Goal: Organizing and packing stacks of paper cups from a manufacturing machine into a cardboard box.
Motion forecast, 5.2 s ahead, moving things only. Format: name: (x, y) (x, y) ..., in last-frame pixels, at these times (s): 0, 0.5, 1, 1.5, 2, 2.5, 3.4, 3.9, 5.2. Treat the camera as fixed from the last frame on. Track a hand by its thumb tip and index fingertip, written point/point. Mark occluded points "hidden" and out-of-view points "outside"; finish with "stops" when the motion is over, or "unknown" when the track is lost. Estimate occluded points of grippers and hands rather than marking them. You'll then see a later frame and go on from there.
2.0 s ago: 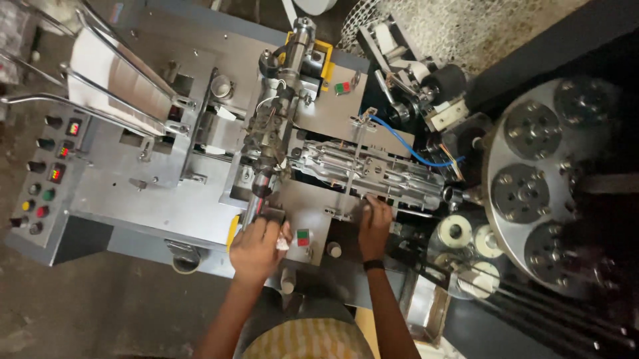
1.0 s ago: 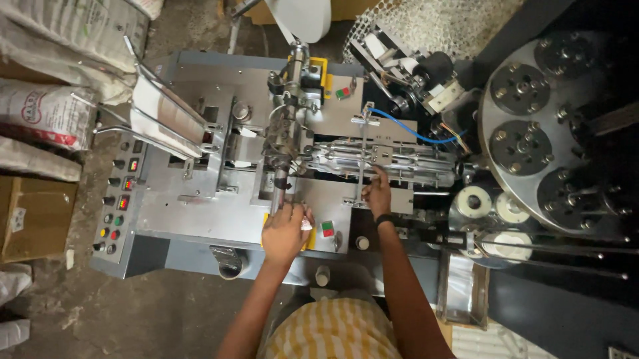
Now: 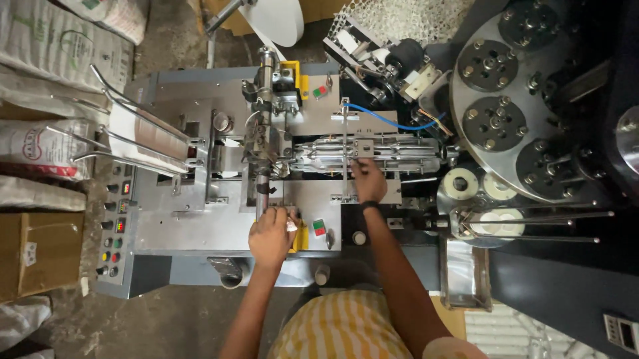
crumpled white paper scraps: (292, 225) (291, 225) (293, 225) (322, 224) (272, 222) (267, 223) (265, 227) (278, 224) (275, 226)
left hand: (295, 219)/(285, 217) (292, 220)/(284, 218) (293, 225)/(283, 217) (333, 225)/(318, 196) (274, 206)/(267, 213) (266, 208)/(259, 217) (261, 211)/(254, 217) (285, 216)/(273, 217) (284, 207)/(271, 219)
right hand: (352, 161)/(357, 159) (349, 162)/(355, 163) (356, 157)/(363, 162) (354, 201)/(354, 199) (329, 142)/(328, 143) (339, 149)/(339, 148) (322, 163)/(324, 154) (309, 224)/(309, 218) (378, 178)/(374, 180)

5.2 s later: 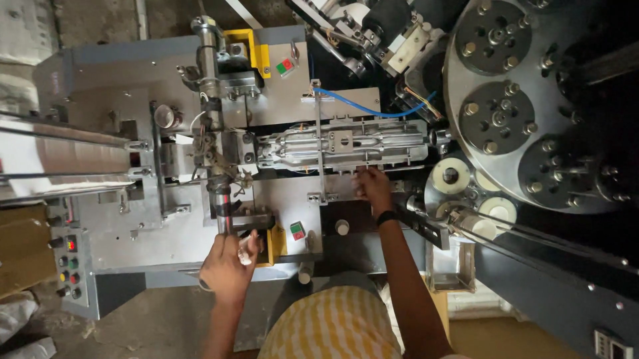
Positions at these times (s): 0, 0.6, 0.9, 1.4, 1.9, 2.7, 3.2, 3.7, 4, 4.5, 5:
crumpled white paper scraps: (245, 256) (247, 263) (246, 258) (247, 261) (248, 254) (248, 255) (246, 259) (245, 259) (263, 260) (227, 314) (259, 352)
flat white paper cup blank: hidden hidden hidden hidden hidden hidden hidden (367, 190) (340, 224) (253, 315) (284, 346)
left hand: (253, 231)/(239, 247) (253, 243)/(237, 254) (254, 241)/(238, 249) (257, 247)/(241, 253) (258, 236)/(243, 249) (255, 234)/(240, 251) (252, 236)/(238, 245) (250, 237)/(236, 251) (280, 253)/(254, 258) (236, 310)/(230, 306) (269, 342)/(268, 336)
right hand: (362, 169)/(357, 170) (362, 176)/(360, 180) (360, 179)/(358, 183) (362, 173)/(360, 176) (363, 175)/(364, 174) (366, 181)/(367, 184) (363, 170)/(363, 173) (376, 201)/(373, 205) (358, 240)/(353, 240) (297, 264)/(293, 242) (293, 262)/(296, 250)

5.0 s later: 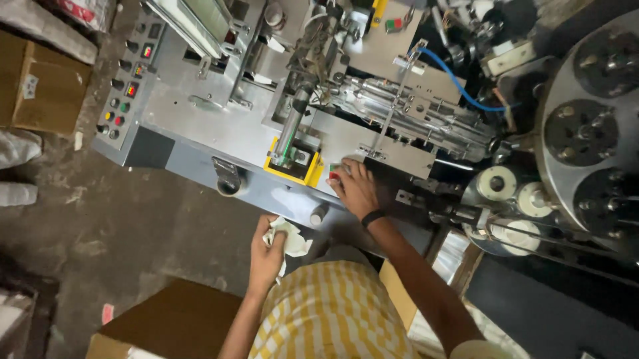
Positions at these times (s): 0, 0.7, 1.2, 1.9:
left hand: (284, 231)/(285, 226) (225, 254)/(226, 248) (217, 241)/(188, 216) (295, 160)/(285, 146)
right hand: (328, 183)/(333, 175) (223, 247)/(196, 249) (245, 218)/(236, 230) (359, 231)/(352, 224)

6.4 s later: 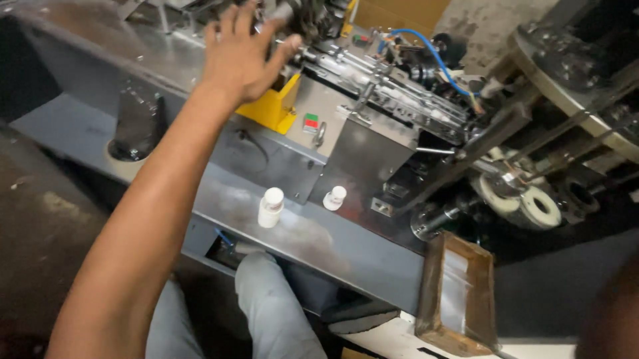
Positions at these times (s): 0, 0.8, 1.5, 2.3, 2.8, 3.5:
tall stack of paper cups: hidden (318, 250) (311, 276) (362, 169) (341, 215) (297, 213)
short stack of paper cups: (334, 197) (334, 197) (334, 197) (358, 184) hidden hidden
single white paper cup: hidden hidden (382, 246) (392, 232) (388, 244) (371, 242)
left hand: (290, 50)/(271, 19) (256, 276)/(264, 278) (318, 287)/(312, 266) (367, 189)/(363, 163) (340, 224)/(330, 200) (293, 236)/(276, 225)
right hand: (552, 140)/(609, 85) (303, 268)/(310, 241) (379, 239)/(376, 228) (397, 229)/(387, 231) (380, 231)/(373, 232) (356, 230)/(362, 237)

